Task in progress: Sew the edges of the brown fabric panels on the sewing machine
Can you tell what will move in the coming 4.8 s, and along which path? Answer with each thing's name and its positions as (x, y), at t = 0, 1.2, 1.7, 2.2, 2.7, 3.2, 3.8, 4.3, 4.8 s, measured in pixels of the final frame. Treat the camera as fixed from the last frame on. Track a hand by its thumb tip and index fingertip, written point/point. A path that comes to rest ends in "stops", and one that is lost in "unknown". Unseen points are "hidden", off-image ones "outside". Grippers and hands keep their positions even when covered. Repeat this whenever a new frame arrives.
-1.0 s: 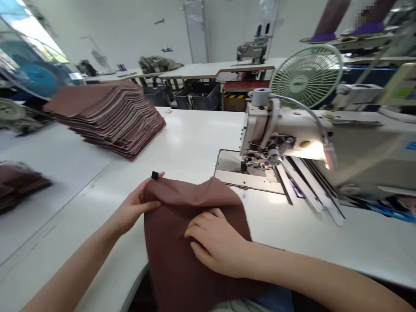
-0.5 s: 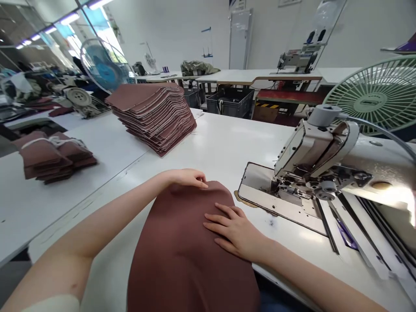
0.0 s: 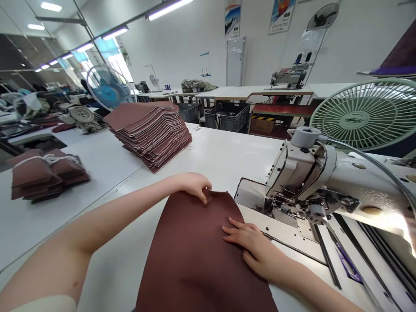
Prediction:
brown fabric panel with black tabs: (198, 260) (210, 261) (210, 261) (210, 261) (210, 261) (259, 220) (260, 224) stops
brown panel with white backing and black stripe: (136, 114) (137, 116) (121, 147) (79, 223) (185, 251) (189, 248) (188, 244) (192, 240) (191, 239)
left hand: (206, 202)/(208, 195) (113, 133)/(104, 120) unknown
right hand: (247, 253)/(220, 238) (255, 247)/(231, 230) (254, 247)/(231, 230) (242, 263)/(224, 241) (236, 274)/(232, 258) (237, 270)/(233, 256) (236, 274)/(233, 257) stops

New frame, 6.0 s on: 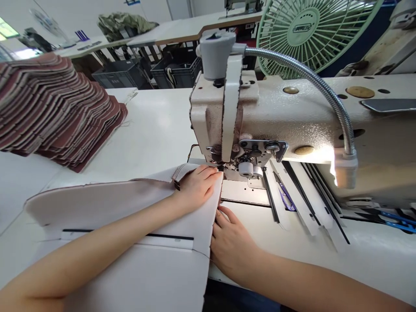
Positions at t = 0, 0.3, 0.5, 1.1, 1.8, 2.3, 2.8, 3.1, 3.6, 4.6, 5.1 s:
brown fabric panel with black tabs: hidden hidden hidden hidden hidden (163, 151) (190, 279) (197, 278) (206, 263) (213, 222) (210, 209)
brown panel with white backing and black stripe: (130, 247) (131, 246) (127, 248) (129, 248) (132, 239) (139, 222) (141, 213) (136, 205) (139, 195) (140, 168) (139, 162)
left hand: (212, 182)/(222, 177) (212, 180)/(222, 177) (213, 183)/(222, 178) (213, 183)/(222, 177) (187, 217)/(218, 214) (198, 292)/(218, 226) (186, 246)/(218, 218) (193, 232)/(220, 218) (199, 226)/(223, 202) (201, 197)/(213, 197) (201, 189)/(213, 187)
right hand: (202, 248)/(198, 231) (206, 242)/(200, 229) (205, 246)/(198, 231) (210, 245)/(204, 235) (210, 263)/(203, 254) (202, 273)/(198, 258) (201, 278)/(191, 252) (204, 256)/(197, 241) (215, 248)/(206, 231) (218, 228)/(212, 202) (228, 215)/(215, 194)

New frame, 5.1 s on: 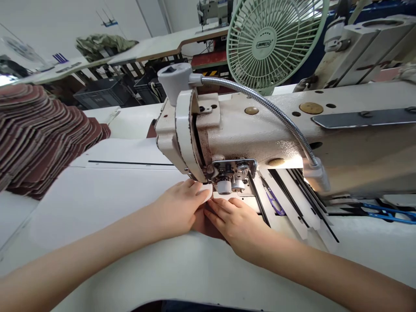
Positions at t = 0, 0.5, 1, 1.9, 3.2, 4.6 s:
brown fabric panel with black tabs: (203, 225) (198, 212) (180, 186) (141, 131) (127, 140) (114, 146)
brown panel with white backing and black stripe: (120, 189) (119, 184) (117, 193) (122, 214) (137, 193) (147, 193)
right hand: (221, 230)/(206, 209) (213, 214)/(205, 205) (211, 208)/(204, 201) (211, 207)/(204, 202) (225, 198)/(210, 191) (216, 203)/(210, 196)

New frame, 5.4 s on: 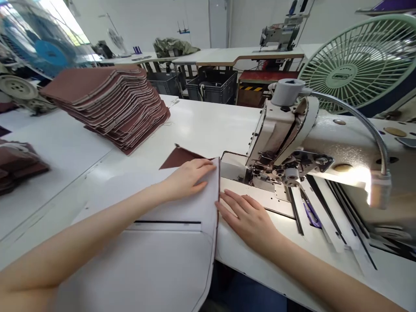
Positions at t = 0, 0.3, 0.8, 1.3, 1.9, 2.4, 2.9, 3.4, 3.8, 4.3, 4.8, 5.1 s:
brown fabric panel with black tabs: (181, 158) (221, 236) (239, 242) (241, 237) (238, 251) (238, 250) (238, 254) (230, 240) (229, 228) (236, 237) stops
brown panel with white backing and black stripe: (146, 234) (158, 220) (172, 225) (170, 226) (166, 226) (166, 223) (169, 228) (179, 214) (194, 204) (199, 205) stops
white strip with black edge: hidden hidden hidden hidden (361, 272) (353, 235) (292, 245) (241, 253) (240, 238) (240, 242) (241, 246) (240, 246)
left hand: (205, 182)/(216, 172) (221, 186)/(235, 174) (240, 197)/(251, 184) (240, 198)/(251, 193) (258, 228)/(242, 216) (241, 212)/(244, 210) (242, 210)/(238, 215) (240, 199)/(234, 199) (239, 197)/(233, 197) (238, 202)/(237, 203) stops
right hand: (232, 212)/(218, 206) (225, 223)/(227, 210) (241, 231)/(239, 217) (286, 197)/(289, 187) (368, 272)/(362, 238) (355, 227)/(343, 201) unknown

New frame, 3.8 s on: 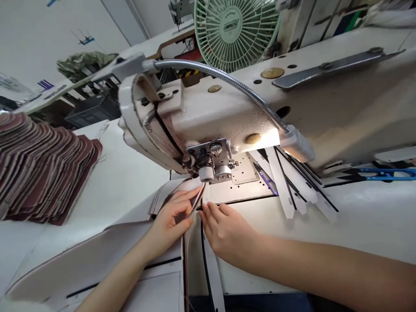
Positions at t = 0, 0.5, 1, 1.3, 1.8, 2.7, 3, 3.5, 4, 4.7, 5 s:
brown fabric panel with black tabs: (184, 269) (197, 272) (199, 273) (199, 273) (203, 275) (209, 275) (209, 272) (215, 267) (208, 220) outside outside
brown panel with white backing and black stripe: (114, 282) (125, 277) (124, 276) (125, 276) (126, 285) (131, 289) (125, 293) (128, 291) (122, 287) (133, 268) (131, 250)
white strip with black edge: (211, 260) (212, 265) (213, 271) (213, 271) (216, 275) (219, 277) (217, 274) (222, 280) outside (214, 297) (212, 283)
left hand: (191, 216)/(182, 222) (195, 220)/(190, 226) (197, 220)/(192, 228) (197, 220)/(192, 228) (199, 220)/(194, 228) (203, 211)/(195, 221) (203, 210)/(197, 223) (207, 238)/(201, 241) outside/(208, 246) (191, 292)/(215, 250) (189, 271)/(210, 247)
right hand: (207, 227)/(201, 215) (206, 230)/(202, 223) (207, 230)/(205, 226) (207, 230)/(206, 226) (209, 228)/(206, 227) (212, 215)/(209, 215) (211, 222)/(205, 215) (213, 222)/(207, 213) (214, 282)/(202, 259) (214, 264)/(206, 249) (213, 275)/(203, 255)

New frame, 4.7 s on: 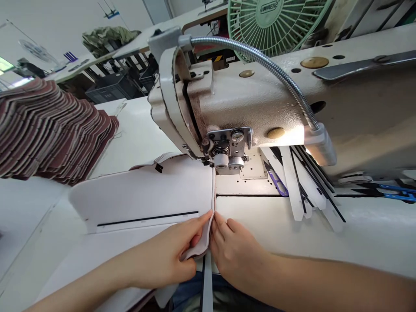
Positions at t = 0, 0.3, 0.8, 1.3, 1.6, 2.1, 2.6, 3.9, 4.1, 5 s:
brown fabric panel with black tabs: (146, 299) (149, 282) (163, 261) (168, 247) (150, 129) (151, 121) (153, 115) hidden hidden hidden
brown panel with white backing and black stripe: (140, 234) (139, 218) (141, 206) (141, 199) (136, 197) (132, 186) (132, 174) (132, 180) (130, 184) (135, 185)
white strip with black edge: (207, 273) (207, 261) (209, 245) (204, 239) (206, 237) (205, 223) (205, 208) hidden hidden hidden
left hand: (188, 263)/(214, 233) (190, 246)/(211, 230) (201, 228)/(217, 193) (208, 211)/(213, 180) (205, 212)/(212, 197) (203, 200)/(207, 197) (194, 194)/(202, 191) (205, 179)/(209, 181) (205, 179)/(208, 181) (201, 181)/(209, 182)
right hand: (211, 246)/(205, 232) (209, 254)/(202, 236) (214, 230)/(209, 222) (213, 232)/(206, 222) (212, 228)/(206, 216) (213, 225)/(204, 213) (215, 208)/(208, 202) (214, 196)/(209, 192) (212, 197)/(207, 193) (213, 193)/(208, 186)

